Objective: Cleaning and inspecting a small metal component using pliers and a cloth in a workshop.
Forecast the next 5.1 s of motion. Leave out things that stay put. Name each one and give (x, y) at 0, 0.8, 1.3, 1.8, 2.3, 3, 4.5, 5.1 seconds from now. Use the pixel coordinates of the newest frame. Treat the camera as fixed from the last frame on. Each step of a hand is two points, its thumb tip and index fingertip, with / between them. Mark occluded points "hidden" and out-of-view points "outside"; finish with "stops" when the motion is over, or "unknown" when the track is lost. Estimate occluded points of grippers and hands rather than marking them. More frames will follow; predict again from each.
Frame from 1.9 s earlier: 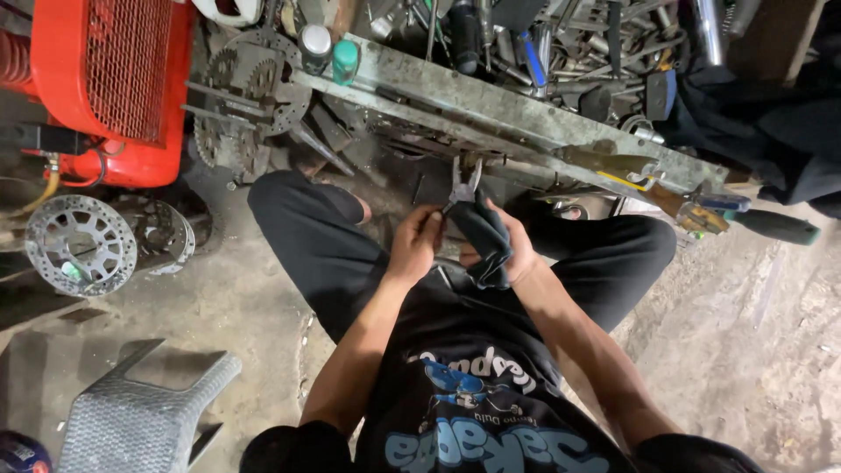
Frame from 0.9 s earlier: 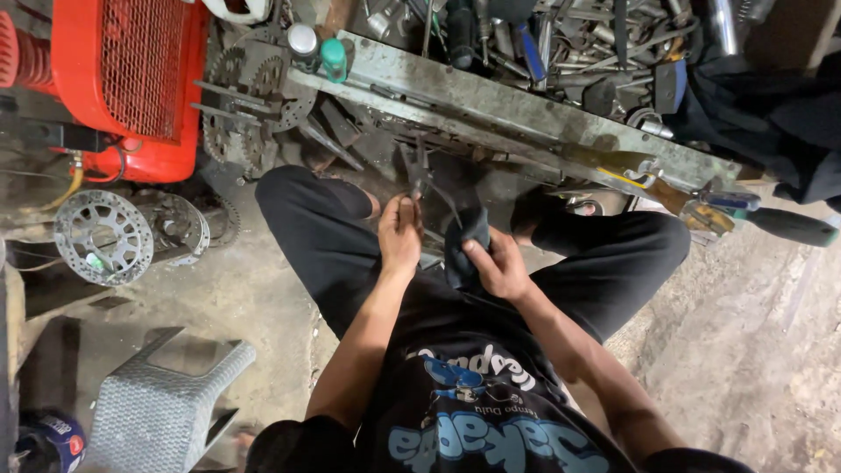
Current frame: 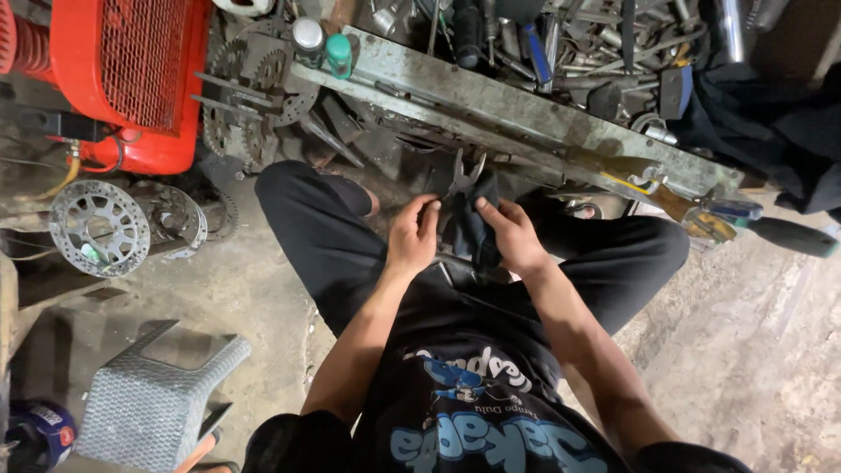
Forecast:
metal pliers: (461, 188) (451, 192) (440, 181) (422, 199) (418, 200) (445, 208) (425, 193) (412, 207)
dark blue-grey cloth: (476, 230) (466, 232) (478, 245) (471, 246) (469, 253) (466, 244) (469, 234) (476, 230)
left hand: (436, 203)/(436, 197) (426, 209)/(426, 205) (421, 201)/(425, 199) (440, 207)/(435, 207) (433, 208)/(427, 186) (439, 204)/(447, 204) (447, 205)/(433, 194) (412, 190)/(403, 187)
right hand: (482, 201)/(468, 207) (465, 220)/(458, 224) (487, 221)/(477, 233) (476, 217)/(458, 239) (475, 234)/(469, 248) (469, 218)/(465, 228) (467, 221)/(467, 229) (479, 225)/(476, 230)

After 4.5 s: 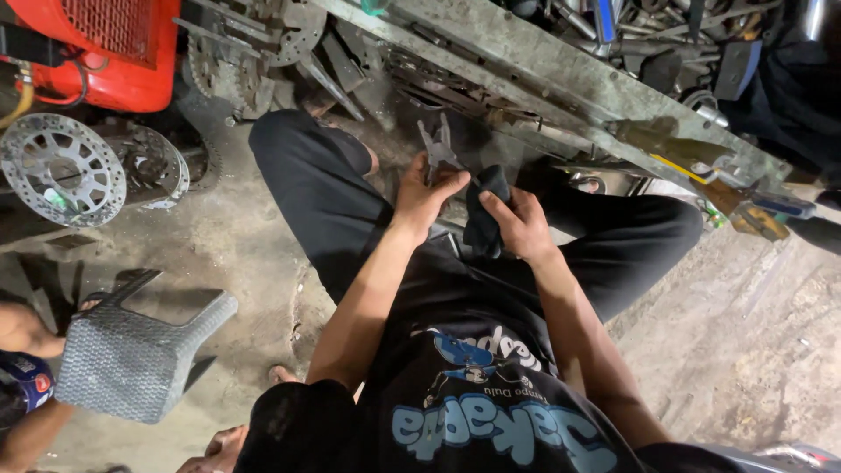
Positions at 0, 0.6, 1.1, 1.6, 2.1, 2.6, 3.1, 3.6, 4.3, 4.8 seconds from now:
metal pliers: (442, 160) (423, 174) (433, 162) (446, 165) (449, 181) (454, 167) (480, 157) (487, 184) (478, 186) (480, 192)
dark blue-grey cloth: (485, 210) (494, 207) (489, 205) (493, 194) (478, 211) (471, 217) (490, 200) (508, 197) (518, 179) (538, 173)
left hand: (465, 177)/(449, 162) (427, 155)/(414, 150) (439, 160)/(428, 162) (458, 172)/(450, 161) (451, 175)/(447, 159) (464, 187)/(448, 150) (486, 197)/(449, 160) (482, 234)/(464, 185) (479, 231)/(459, 193) (470, 237)/(476, 213)
right hand: (486, 196)/(482, 204) (499, 202)/(493, 206) (491, 206)/(491, 208) (489, 200)/(492, 201) (470, 217)/(470, 201) (465, 217)/(468, 220) (479, 202)/(480, 206) (499, 193)/(505, 201) (505, 191)/(521, 177) (550, 168)/(540, 172)

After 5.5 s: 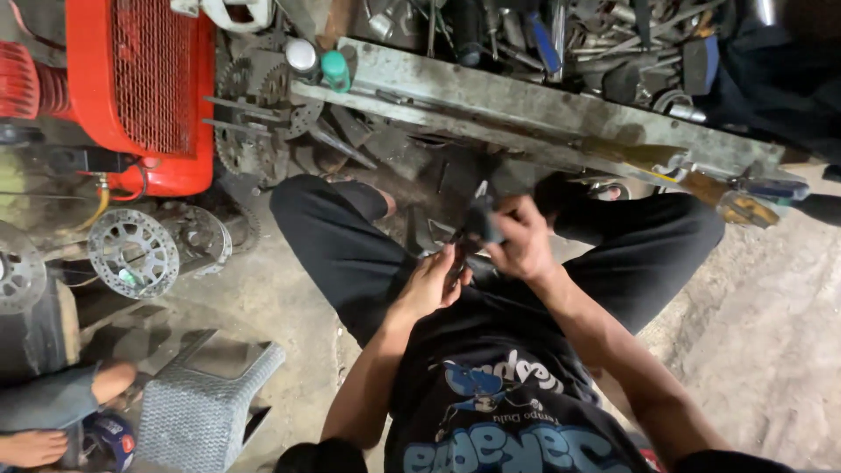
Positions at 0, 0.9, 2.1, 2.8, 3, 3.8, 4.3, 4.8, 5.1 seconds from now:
metal pliers: (467, 239) (464, 232) (475, 226) (470, 218) (454, 212) (460, 234) stops
dark blue-grey cloth: (482, 222) (486, 210) (493, 198) (493, 191) (490, 189) (478, 209) (469, 218) stops
left hand: (446, 245)/(466, 271) (459, 250)/(458, 271) (464, 239)/(479, 251) (454, 237)/(476, 247) (434, 229)/(468, 242) (470, 257)/(448, 254) (467, 257)/(436, 242) (459, 263)/(427, 250) (460, 267)/(455, 261)
right hand: (481, 239)/(485, 219) (512, 184)/(492, 195) (536, 173)/(486, 172) (542, 166)/(488, 170) (538, 170)/(494, 159) (483, 181)/(465, 195) (469, 195)/(458, 201) (473, 191)/(462, 198) (486, 182)/(463, 187)

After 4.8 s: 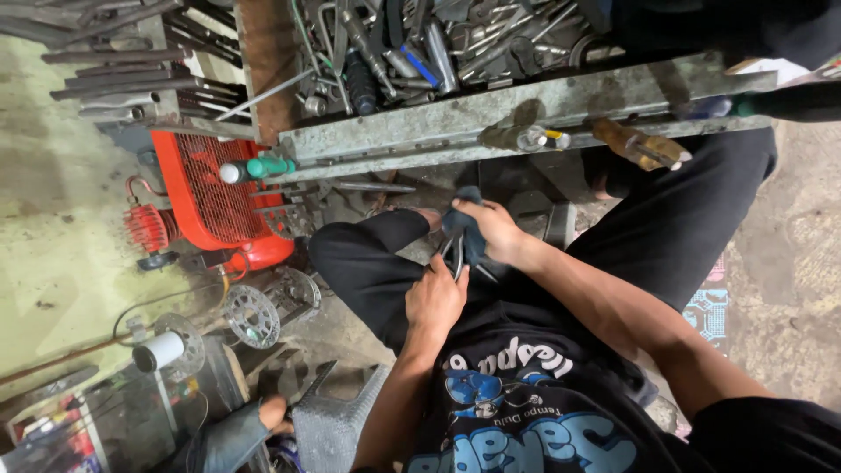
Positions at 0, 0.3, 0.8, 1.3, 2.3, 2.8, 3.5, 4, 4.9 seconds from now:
metal pliers: (457, 246) (463, 244) (455, 233) (464, 247) (457, 249) (438, 253) (447, 238) (460, 240) (470, 242)
dark blue-grey cloth: (464, 223) (471, 224) (464, 215) (467, 218) (471, 205) (467, 196) (467, 197) (478, 193) (472, 198)
left hand: (467, 270)/(436, 266) (470, 273)/(470, 267) (436, 242)/(461, 256) (474, 260)/(448, 262) (451, 279)/(440, 270) (444, 269)/(421, 268) (456, 261)/(450, 267) (459, 267)/(461, 268) (468, 264)/(474, 275)
right hand: (458, 200)/(452, 209) (469, 187)/(452, 199) (483, 173)/(439, 193) (456, 202)/(456, 201) (462, 191)/(460, 190) (461, 184)/(457, 175) (490, 162)/(467, 163) (475, 164)/(465, 166) (463, 183)/(461, 186)

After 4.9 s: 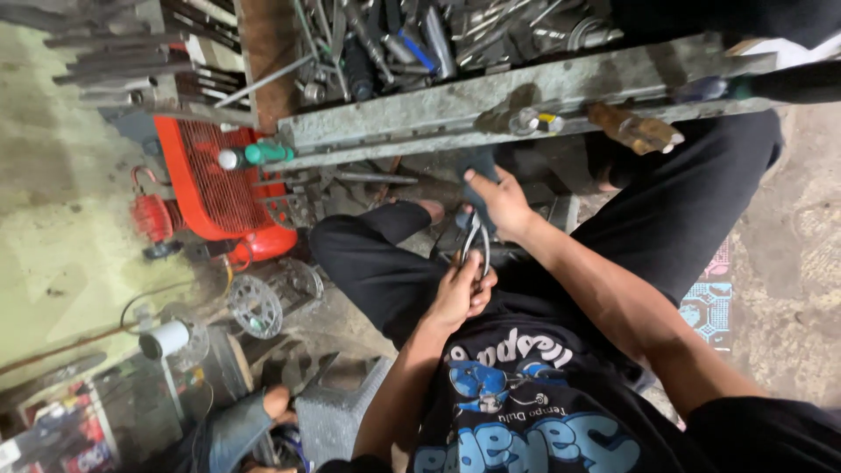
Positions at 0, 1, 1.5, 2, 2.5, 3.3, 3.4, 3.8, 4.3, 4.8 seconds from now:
metal pliers: (476, 233) (469, 220) (478, 220) (443, 207) (447, 209) (445, 197) stops
dark blue-grey cloth: (478, 188) (476, 197) (480, 193) (465, 218) (465, 219) (461, 204) (461, 204) (458, 215) (462, 199) (465, 201)
left hand: (473, 255)/(479, 265) (467, 249)/(480, 252) (453, 241)/(467, 260) (427, 231)/(433, 235) (431, 235)/(431, 234) (425, 225)/(434, 249) (425, 227)/(437, 247) (420, 227)/(426, 258) (455, 232)/(460, 254) (428, 229)/(440, 258)
right hand: (469, 172)/(467, 176) (488, 160)/(455, 171) (497, 156)/(465, 165) (471, 168)/(431, 198) (470, 172)/(427, 200) (451, 195)/(454, 213) (449, 199)/(449, 214) (449, 207)/(448, 207) (454, 206)/(468, 193) (458, 202)/(472, 201)

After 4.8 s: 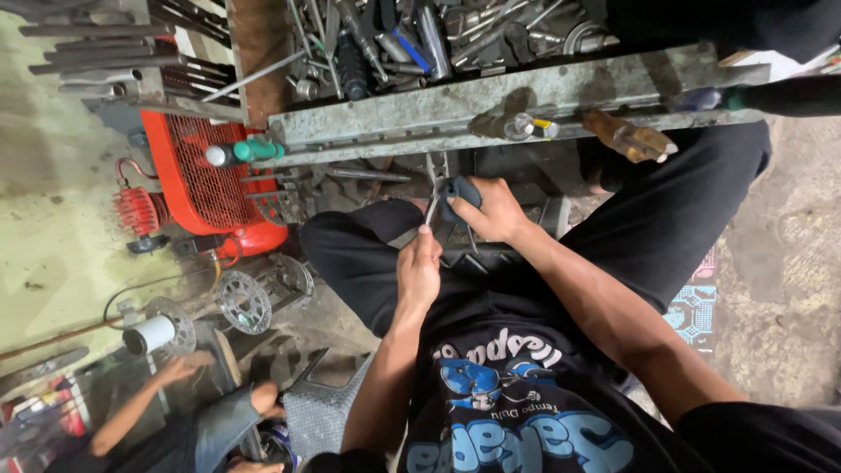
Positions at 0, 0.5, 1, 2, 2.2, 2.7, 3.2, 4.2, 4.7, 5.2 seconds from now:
metal pliers: (439, 194) (446, 201) (442, 184) (416, 178) (418, 187) (390, 209) (372, 237) (421, 229) (419, 227) (422, 233)
dark blue-grey cloth: (460, 201) (462, 196) (480, 214) (457, 218) (455, 221) (443, 228) (461, 199) (451, 222) (443, 241) (444, 243)
left hand: (422, 228)/(434, 258) (458, 222)/(467, 237) (425, 223)/(429, 250) (393, 216)/(404, 244) (393, 214)/(381, 223) (389, 206)/(404, 207) (368, 242)/(386, 252) (419, 228)/(429, 247) (414, 225)/(424, 241) (430, 232)/(424, 239)
right hand: (453, 202)/(467, 200) (447, 199)/(467, 196) (474, 173)/(467, 205) (445, 204)/(443, 213) (443, 218)/(445, 220) (440, 241)/(444, 225) (483, 174)/(454, 174) (462, 193)/(436, 201) (434, 224)/(431, 196) (431, 235)/(435, 218)

